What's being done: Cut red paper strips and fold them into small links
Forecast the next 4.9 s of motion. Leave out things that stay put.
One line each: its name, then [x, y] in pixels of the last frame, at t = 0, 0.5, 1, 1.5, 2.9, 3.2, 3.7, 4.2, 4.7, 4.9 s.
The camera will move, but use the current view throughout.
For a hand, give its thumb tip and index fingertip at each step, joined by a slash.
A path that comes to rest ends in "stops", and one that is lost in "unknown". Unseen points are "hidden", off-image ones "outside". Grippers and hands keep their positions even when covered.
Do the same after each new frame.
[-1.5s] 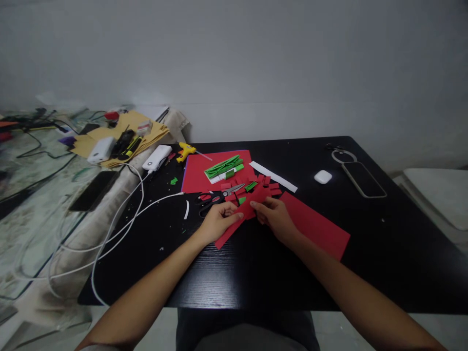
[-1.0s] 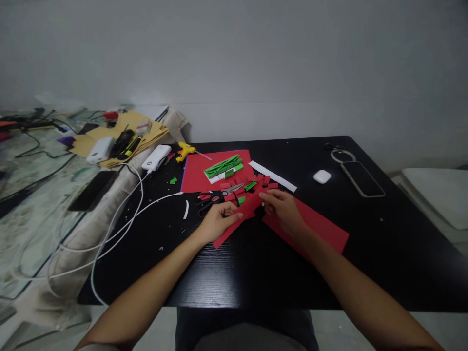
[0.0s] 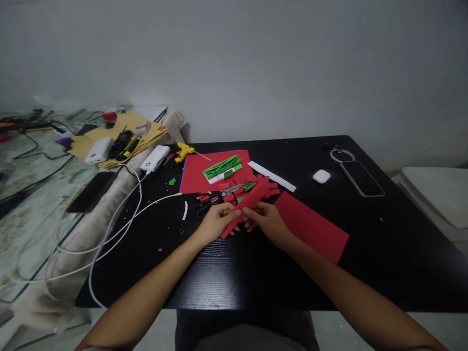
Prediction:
long creased red paper strip: [246, 207] [246, 207] [247, 207] [247, 207] [260, 193] [259, 196] [255, 198] [251, 201] [247, 203] [247, 203]
left hand: [243, 211]/[239, 217] [244, 212]/[240, 216] [245, 213]/[240, 217] [244, 213]/[239, 217] [242, 211]/[236, 213] [243, 212]/[238, 215] [243, 212]/[237, 217] [242, 215]/[239, 207] [242, 216]/[239, 209] [240, 214]/[239, 211]
right hand: [242, 210]/[244, 213] [243, 209]/[244, 212] [251, 201]/[257, 209] [251, 199]/[258, 208] [251, 200]/[253, 205] [245, 207]/[248, 211] [253, 199]/[258, 206] [254, 197]/[258, 204] [247, 205]/[249, 209] [245, 207]/[248, 211]

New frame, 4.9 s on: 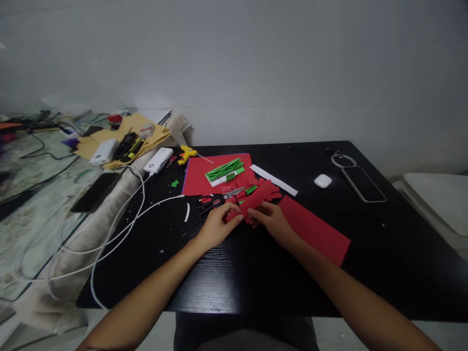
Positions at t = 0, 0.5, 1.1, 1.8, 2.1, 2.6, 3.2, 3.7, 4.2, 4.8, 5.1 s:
long creased red paper strip: [249, 206] [248, 204] [248, 207] [246, 209] [246, 210] [243, 213] [250, 214] [250, 213] [248, 209] [244, 208] [243, 209]
left hand: [242, 217]/[240, 214] [246, 223]/[240, 213] [246, 221]/[241, 217] [242, 215]/[242, 217] [240, 211]/[240, 219] [245, 213]/[239, 219] [249, 224]/[240, 220] [249, 221]/[241, 220] [244, 213]/[241, 220] stops
right hand: [247, 210]/[249, 214] [245, 214]/[246, 213] [245, 214]/[245, 210] [245, 216]/[250, 210] [245, 217]/[250, 211] [243, 219]/[252, 208] [244, 218]/[244, 211] [244, 217]/[245, 210] [247, 216]/[245, 206] [248, 211]/[248, 202] [246, 213]/[250, 204]

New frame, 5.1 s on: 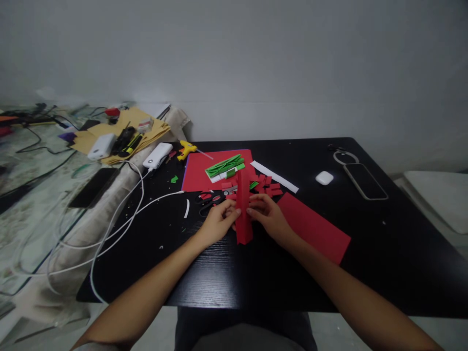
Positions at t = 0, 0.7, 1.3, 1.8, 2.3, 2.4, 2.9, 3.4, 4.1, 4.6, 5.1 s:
long creased red paper strip: [244, 206] [244, 205] [245, 206] [245, 206] [244, 215] [245, 215] [244, 214] [231, 202] [245, 220] [238, 193] [237, 192]
left hand: [243, 210]/[242, 211] [244, 210]/[241, 211] [244, 210]/[238, 213] [245, 211]/[239, 213] [240, 206]/[234, 204] [241, 208]/[236, 206] [239, 205]/[237, 207] [224, 192]/[220, 197] [237, 204]/[233, 200] [214, 185]/[208, 187] [218, 188]/[218, 187]
right hand: [247, 210]/[251, 200] [247, 209]/[251, 202] [247, 210]/[247, 203] [247, 210]/[247, 205] [244, 214]/[241, 214] [242, 219]/[240, 213] [239, 225]/[236, 217] [239, 227]/[239, 223] [238, 226]/[239, 227] [252, 202]/[253, 201] [261, 194]/[258, 192]

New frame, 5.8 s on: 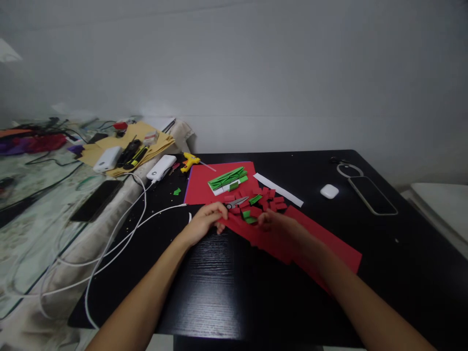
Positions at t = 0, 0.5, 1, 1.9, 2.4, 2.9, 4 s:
long creased red paper strip: [255, 237] [264, 255] [263, 259] [269, 262] [268, 269] [267, 267] [249, 210]
left hand: [226, 214]/[225, 219] [241, 230]/[244, 220] [245, 222]/[239, 230] [250, 229]/[244, 234] [249, 230]/[245, 237] [244, 221]/[240, 228] [231, 214]/[227, 205]
right hand: [266, 210]/[262, 225] [245, 233]/[242, 245] [242, 236]/[241, 243] [247, 234]/[246, 237] [248, 234]/[250, 243] [249, 230]/[248, 233] [272, 203]/[273, 199]

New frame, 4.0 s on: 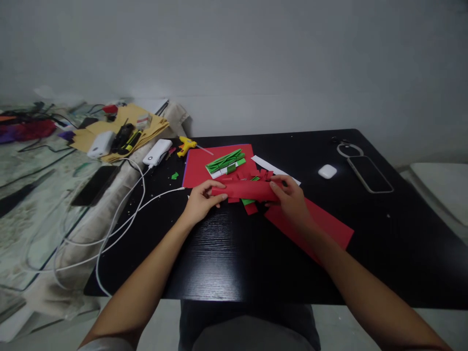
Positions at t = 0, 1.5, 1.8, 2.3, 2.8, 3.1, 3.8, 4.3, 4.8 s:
long creased red paper strip: [246, 191] [243, 184] [243, 186] [241, 188] [243, 214] [246, 224] [248, 233] [247, 233] [255, 233]
left hand: [228, 195]/[224, 187] [223, 190]/[220, 186] [222, 188]/[221, 184] [224, 191]/[220, 187] [228, 195]/[224, 193] [234, 201]/[230, 200] [241, 207]/[235, 201] [240, 203]/[235, 193] [238, 201]/[236, 194]
right hand: [269, 183]/[270, 180] [264, 189]/[265, 181] [265, 188]/[265, 186] [260, 191]/[262, 179] [247, 216]/[244, 216] [241, 216]/[237, 216] [234, 227]/[233, 217] [236, 224]/[231, 218] [239, 216]/[233, 217]

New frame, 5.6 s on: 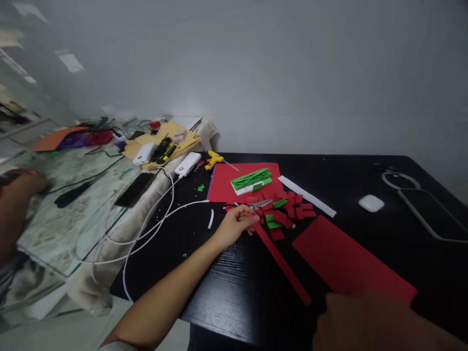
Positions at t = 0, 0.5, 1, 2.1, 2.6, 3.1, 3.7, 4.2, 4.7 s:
long creased red paper strip: [277, 254] [277, 256] [275, 258] [273, 272] [249, 257] [236, 265] [237, 268] [243, 254] [243, 252]
left hand: [261, 218]/[256, 217] [263, 219]/[256, 218] [264, 223]/[257, 216] [271, 226]/[264, 231] [258, 214]/[251, 222] [272, 250]/[266, 240] [263, 250]/[268, 225] [271, 237]/[267, 224] [273, 241]/[265, 229]

